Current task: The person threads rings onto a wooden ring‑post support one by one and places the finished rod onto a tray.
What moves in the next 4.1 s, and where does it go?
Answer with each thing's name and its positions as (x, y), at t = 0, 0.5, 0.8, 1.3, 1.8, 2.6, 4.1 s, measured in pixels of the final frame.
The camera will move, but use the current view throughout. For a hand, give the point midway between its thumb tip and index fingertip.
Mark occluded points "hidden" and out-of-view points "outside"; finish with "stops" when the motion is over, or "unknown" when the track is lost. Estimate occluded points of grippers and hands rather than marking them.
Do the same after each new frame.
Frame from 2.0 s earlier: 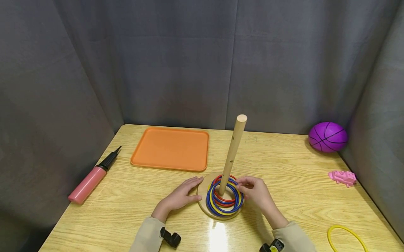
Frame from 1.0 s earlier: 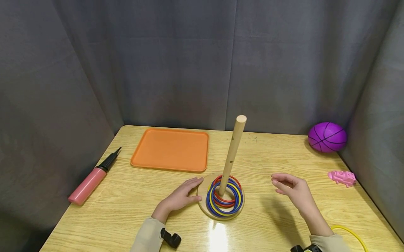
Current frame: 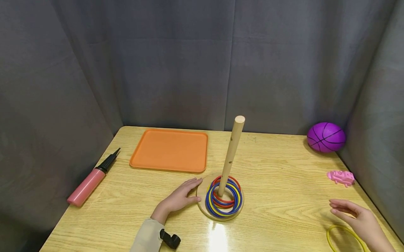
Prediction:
yellow plastic ring: (347, 242) (347, 242) (347, 242) (347, 243) (343, 241) (333, 222) (263, 143)
right hand: (323, 200) (335, 213) (334, 216) (333, 221) (332, 221) (331, 202) (271, 129)

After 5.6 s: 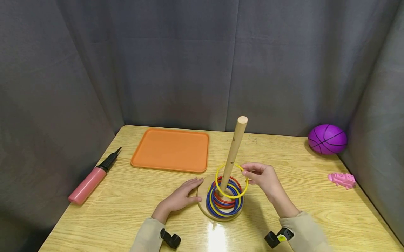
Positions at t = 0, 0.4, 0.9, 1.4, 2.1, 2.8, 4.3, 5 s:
yellow plastic ring: (232, 180) (228, 193) (225, 197) (224, 197) (224, 197) (224, 197) (232, 196) (232, 193)
wooden ring post with stacked rings: (227, 178) (227, 178) (227, 178) (227, 178) (226, 178) (227, 178) (235, 175) (236, 173)
orange tray: (172, 150) (172, 150) (172, 150) (172, 150) (172, 150) (171, 150) (173, 155) (182, 162)
right hand: (241, 166) (236, 177) (234, 180) (228, 173) (223, 174) (222, 174) (231, 172) (232, 170)

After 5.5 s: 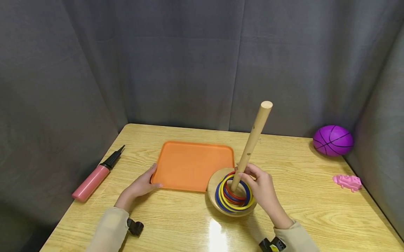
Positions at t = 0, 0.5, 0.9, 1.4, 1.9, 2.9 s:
yellow plastic ring: (235, 190) (236, 187) (236, 185) (235, 182) stops
wooden ring post with stacked rings: (240, 170) (240, 166) (239, 165) (238, 163) (236, 161) (234, 164)
orange tray: (194, 167) (205, 173) (213, 178) (218, 181) (220, 183) hidden
left hand: (163, 170) (174, 175) (178, 180) (183, 184) (186, 187) unknown
right hand: (236, 168) (236, 164) (236, 163) (234, 160) (232, 158) (231, 160)

